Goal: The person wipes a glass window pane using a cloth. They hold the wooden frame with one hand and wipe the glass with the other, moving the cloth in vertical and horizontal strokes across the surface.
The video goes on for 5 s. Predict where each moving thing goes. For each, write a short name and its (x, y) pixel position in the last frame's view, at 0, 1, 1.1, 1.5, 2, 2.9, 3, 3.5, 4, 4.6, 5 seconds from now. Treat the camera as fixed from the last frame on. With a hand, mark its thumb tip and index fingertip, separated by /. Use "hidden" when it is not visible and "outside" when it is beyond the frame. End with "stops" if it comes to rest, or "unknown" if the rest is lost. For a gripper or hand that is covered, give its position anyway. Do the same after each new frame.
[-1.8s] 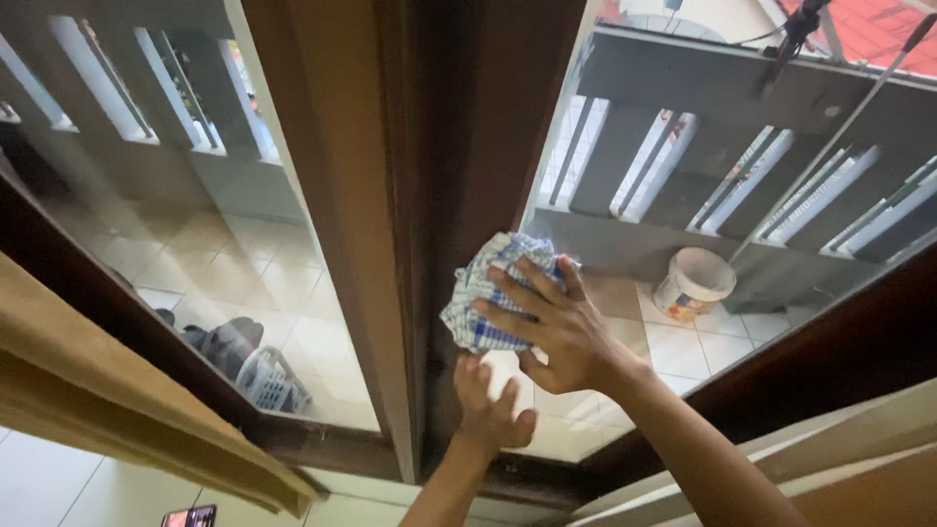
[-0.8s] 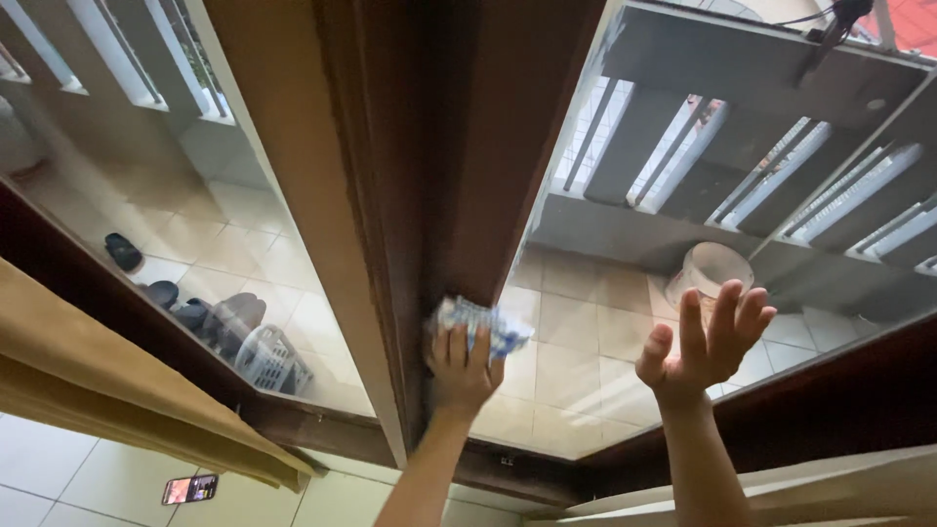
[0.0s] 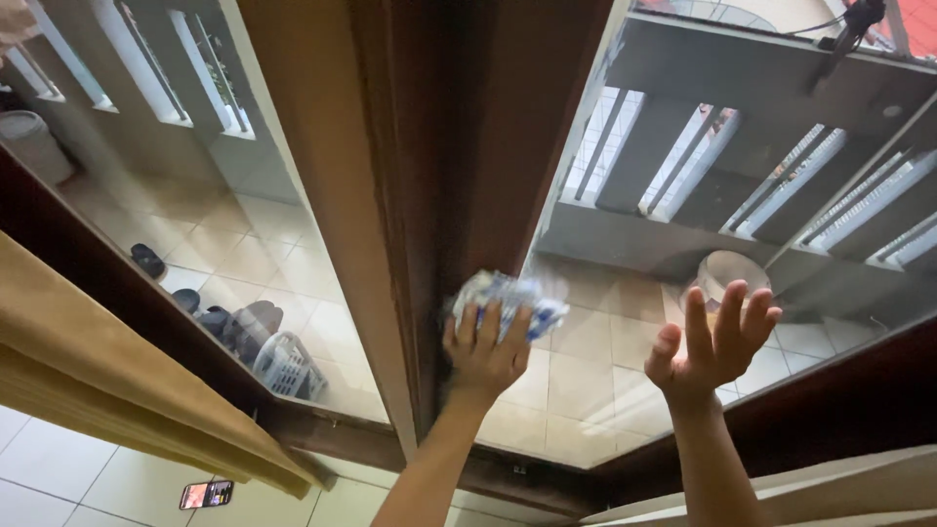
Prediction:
blue and white checkered cloth: (507, 305) (505, 306) (518, 270) (549, 148) (560, 272) (672, 154) (701, 103) (683, 162) (696, 157) (631, 304) (711, 121)
left hand: (519, 333)/(524, 308) (528, 340)/(524, 308) (542, 310)/(539, 274) (600, 227)/(595, 154) (579, 313)/(597, 282) (699, 207)/(744, 165) (723, 172)/(780, 107) (700, 220)/(756, 165) (717, 216)/(771, 159) (644, 340)/(683, 319) (721, 204)/(790, 149)
right hand: (675, 330)/(696, 293) (663, 324)/(684, 292) (661, 331)/(697, 292) (666, 329)/(696, 286) (663, 328)/(688, 285) (675, 348)/(726, 301) (682, 344)/(731, 304) (682, 344)/(723, 301) (679, 343)/(726, 302) (686, 370)/(743, 324) (688, 371)/(741, 325)

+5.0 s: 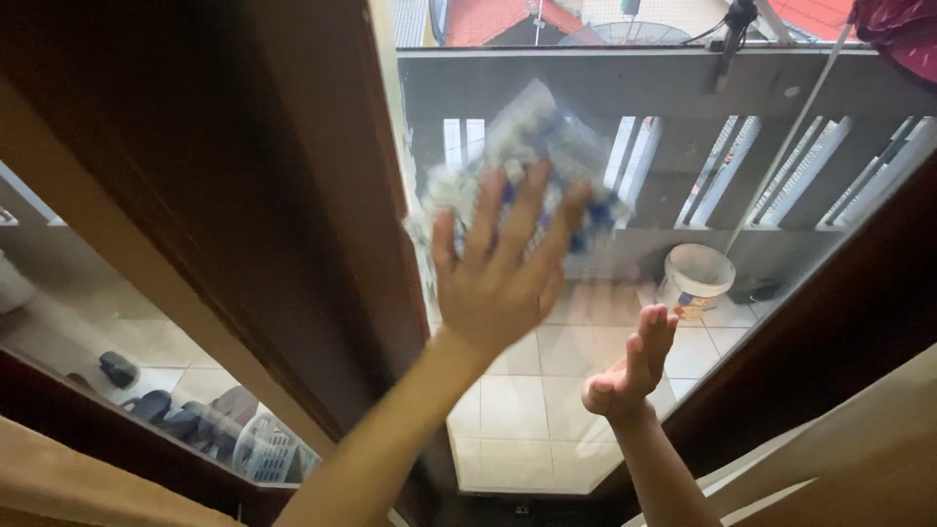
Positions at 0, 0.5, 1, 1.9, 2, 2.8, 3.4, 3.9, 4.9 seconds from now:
blue and white checkered cloth: (521, 179) (512, 382) (514, 248) (514, 162) (560, 265) (608, 283) (504, 253) (499, 392) (505, 374)
left hand: (552, 245)/(587, 192) (517, 400)/(553, 386) (543, 288)/(560, 249) (553, 219)/(574, 166) (590, 302)/(596, 278) (624, 334)/(668, 307) (528, 295)/(549, 257) (512, 410)/(531, 392) (522, 397)/(541, 374)
right hand: (599, 390)/(630, 337) (609, 396)/(621, 333) (598, 393)/(610, 326) (614, 386)/(640, 331) (622, 394)/(655, 335) (677, 364)/(700, 326) (609, 404)/(652, 341) (600, 374)/(619, 331) (597, 369)/(606, 329)

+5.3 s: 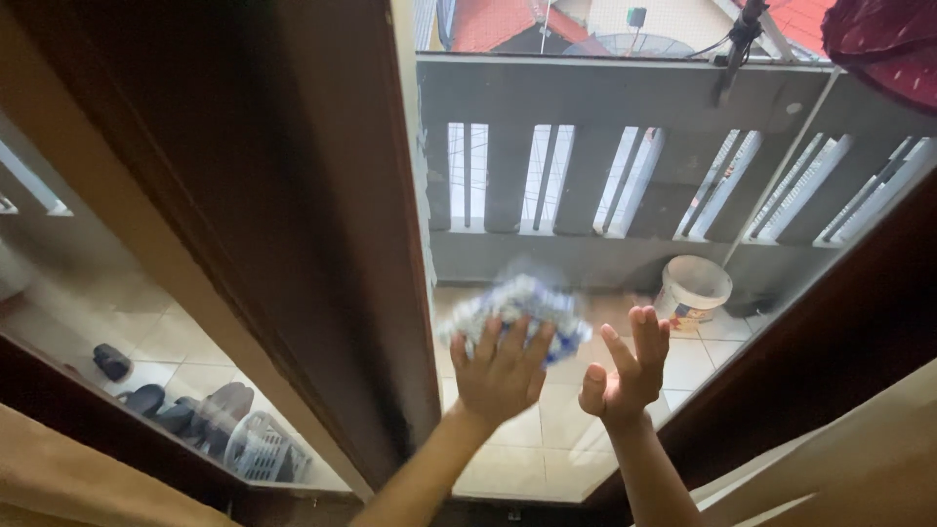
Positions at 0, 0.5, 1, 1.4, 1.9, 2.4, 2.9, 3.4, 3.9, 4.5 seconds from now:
blue and white checkered cloth: (515, 318) (508, 346) (508, 369) (507, 268) (491, 380) (510, 281) (508, 302) (505, 347) (524, 238) (506, 309)
left hand: (541, 360)/(553, 327) (528, 378)/(543, 350) (522, 391)/(540, 367) (531, 310)/(543, 267) (508, 403)/(519, 380) (537, 322)/(549, 280) (526, 338)/(545, 305) (524, 378)/(541, 353) (547, 282)/(569, 237) (540, 350)/(540, 307)
right hand: (592, 371)/(604, 328) (595, 372)/(599, 345) (602, 361)/(602, 334) (592, 362)/(597, 328) (591, 358)/(595, 331) (597, 353)/(598, 327) (593, 354)/(598, 328) (591, 349)/(596, 326) (595, 353)/(597, 327) (594, 358)/(599, 328)

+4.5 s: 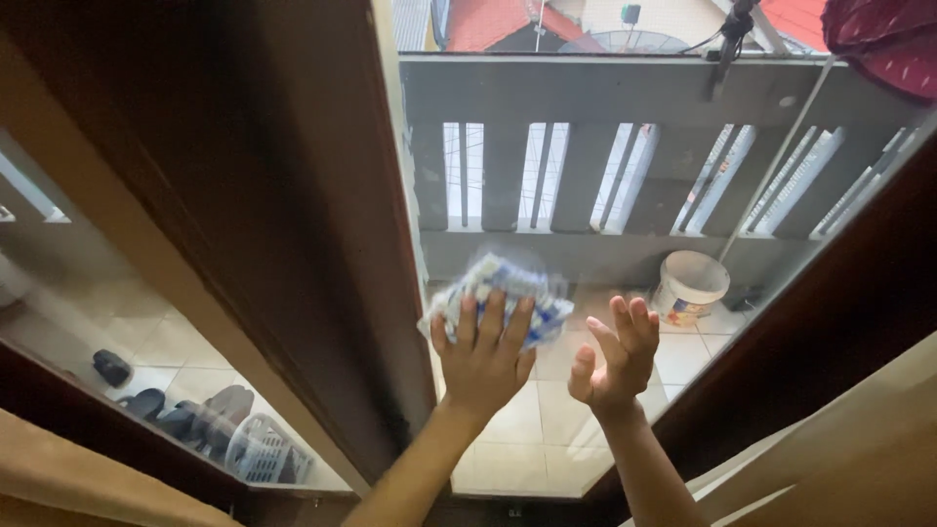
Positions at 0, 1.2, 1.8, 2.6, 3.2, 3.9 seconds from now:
blue and white checkered cloth: (498, 303) (745, 164) (624, 365) (632, 384) (579, 399) (493, 402)
left hand: (532, 343)/(531, 300) (443, 254)/(405, 185) (454, 302)/(413, 252) (440, 313)/(398, 280) (431, 311)/(401, 281) (425, 317)/(407, 280)
right hand: (585, 349)/(589, 320) (626, 224)/(740, 156) (577, 398)/(618, 367) (583, 401)/(652, 384) (559, 418)/(571, 388) (498, 414)/(472, 397)

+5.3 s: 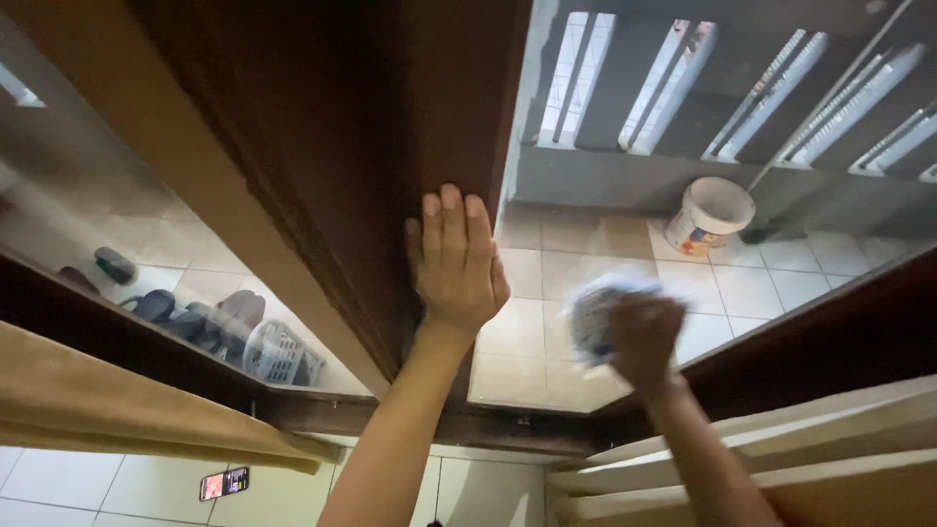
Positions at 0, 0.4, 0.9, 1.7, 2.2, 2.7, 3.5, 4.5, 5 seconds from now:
blue and white checkered cloth: (612, 316) (612, 326) (775, 235) (670, 283) (770, 259) (562, 325) (551, 347) (774, 234) (593, 354)
right hand: (625, 327)/(624, 303) (615, 319)/(630, 304) (733, 272)/(805, 258) (661, 294)/(688, 278) (683, 315)/(788, 269) (554, 340)/(550, 320) (555, 355)/(548, 333) (678, 307)/(805, 244) (592, 364)/(593, 343)

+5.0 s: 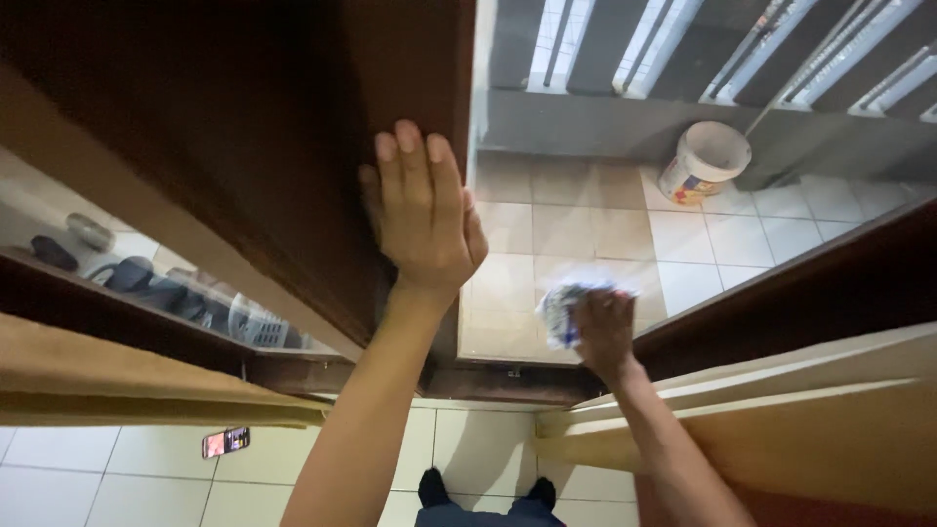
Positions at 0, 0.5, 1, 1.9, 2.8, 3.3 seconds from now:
blue and white checkered cloth: (583, 307) (677, 274) (719, 253) (634, 320) (537, 348) (507, 344)
left hand: (469, 195)/(442, 139) (471, 199)/(438, 145) (474, 201)/(423, 153) (475, 254)/(435, 227) (480, 259)/(444, 233) (480, 260)/(443, 234)
right hand: (582, 316)/(582, 296) (642, 271)/(713, 264) (674, 256)/(756, 255) (622, 312)/(627, 324) (559, 328)/(540, 321) (524, 343)/(504, 330)

